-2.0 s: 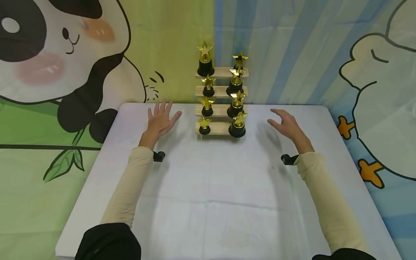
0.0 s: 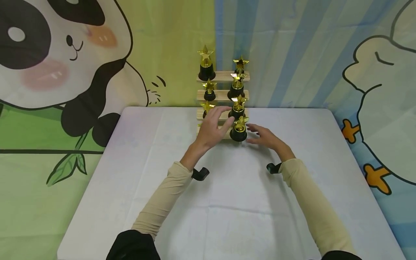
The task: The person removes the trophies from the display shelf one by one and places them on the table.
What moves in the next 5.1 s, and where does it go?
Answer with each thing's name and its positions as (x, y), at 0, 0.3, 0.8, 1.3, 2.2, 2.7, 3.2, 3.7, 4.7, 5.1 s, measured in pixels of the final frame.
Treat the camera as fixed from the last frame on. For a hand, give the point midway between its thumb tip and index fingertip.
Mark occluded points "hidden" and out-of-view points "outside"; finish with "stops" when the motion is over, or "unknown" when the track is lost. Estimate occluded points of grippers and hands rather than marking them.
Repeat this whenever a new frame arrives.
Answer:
large gold star trophy: (239, 130) (239, 130) (241, 131) (241, 131) (241, 132) (241, 133) (242, 141) (245, 152) (245, 159) (245, 159)
left hand: (230, 113) (238, 117) (243, 118) (243, 119) (242, 120) (242, 121) (241, 130) (246, 141) (246, 150) (247, 150)

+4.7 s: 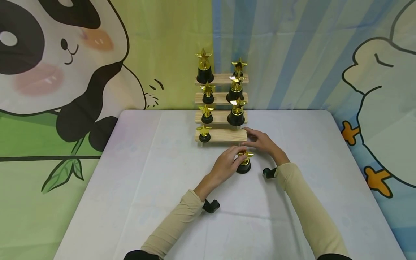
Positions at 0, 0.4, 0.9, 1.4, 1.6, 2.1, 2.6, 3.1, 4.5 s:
left hand: (246, 154) (246, 154) (247, 155) (245, 156) (243, 156) (223, 139) (206, 127) (205, 127) (205, 131)

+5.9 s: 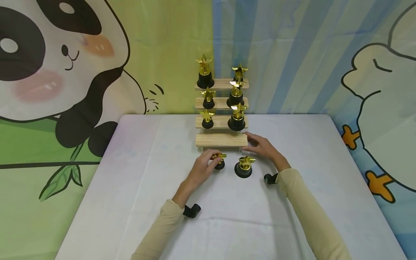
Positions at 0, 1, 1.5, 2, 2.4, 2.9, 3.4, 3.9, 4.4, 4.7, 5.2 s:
small gold star trophy: (219, 161) (222, 171) stops
left hand: (220, 157) (224, 169) (223, 170) (223, 171) (221, 168) (213, 150) (225, 128) (235, 108) (240, 104) (242, 106) (242, 108)

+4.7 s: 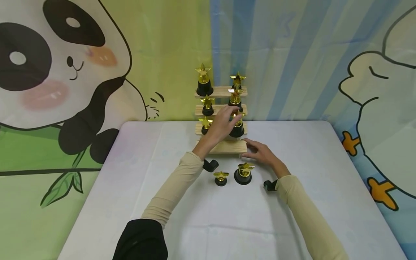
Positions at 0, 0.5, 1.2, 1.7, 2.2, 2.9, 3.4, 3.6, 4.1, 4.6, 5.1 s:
large gold star trophy: (237, 125) (238, 127) (238, 128) (235, 134) (225, 141) (212, 147) (202, 152) (199, 157) (197, 168) (198, 176) (197, 177)
left hand: (240, 112) (240, 114) (241, 117) (236, 123) (226, 130) (211, 138) (201, 143) (198, 147) (195, 160) (197, 168) (196, 169)

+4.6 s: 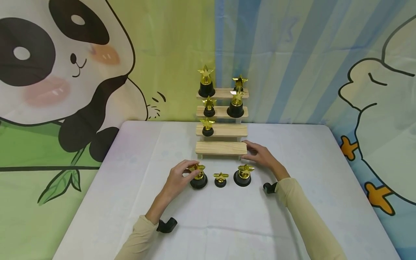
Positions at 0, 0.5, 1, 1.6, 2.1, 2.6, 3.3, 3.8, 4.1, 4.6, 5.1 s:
left hand: (198, 169) (197, 170) (197, 173) (195, 174) (189, 158) (194, 127) (209, 117) (210, 120) (210, 121) (210, 121) (203, 122)

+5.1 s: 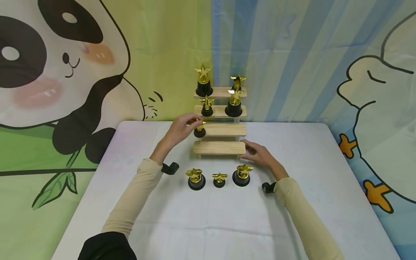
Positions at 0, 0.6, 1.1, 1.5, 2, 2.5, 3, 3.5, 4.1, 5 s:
small gold star trophy: (200, 129) (185, 137) (171, 155) (170, 167) (172, 174) (172, 178) stops
left hand: (200, 122) (184, 130) (169, 150) (169, 163) (171, 169) (171, 174) (171, 177) (171, 174) (159, 157) (208, 101)

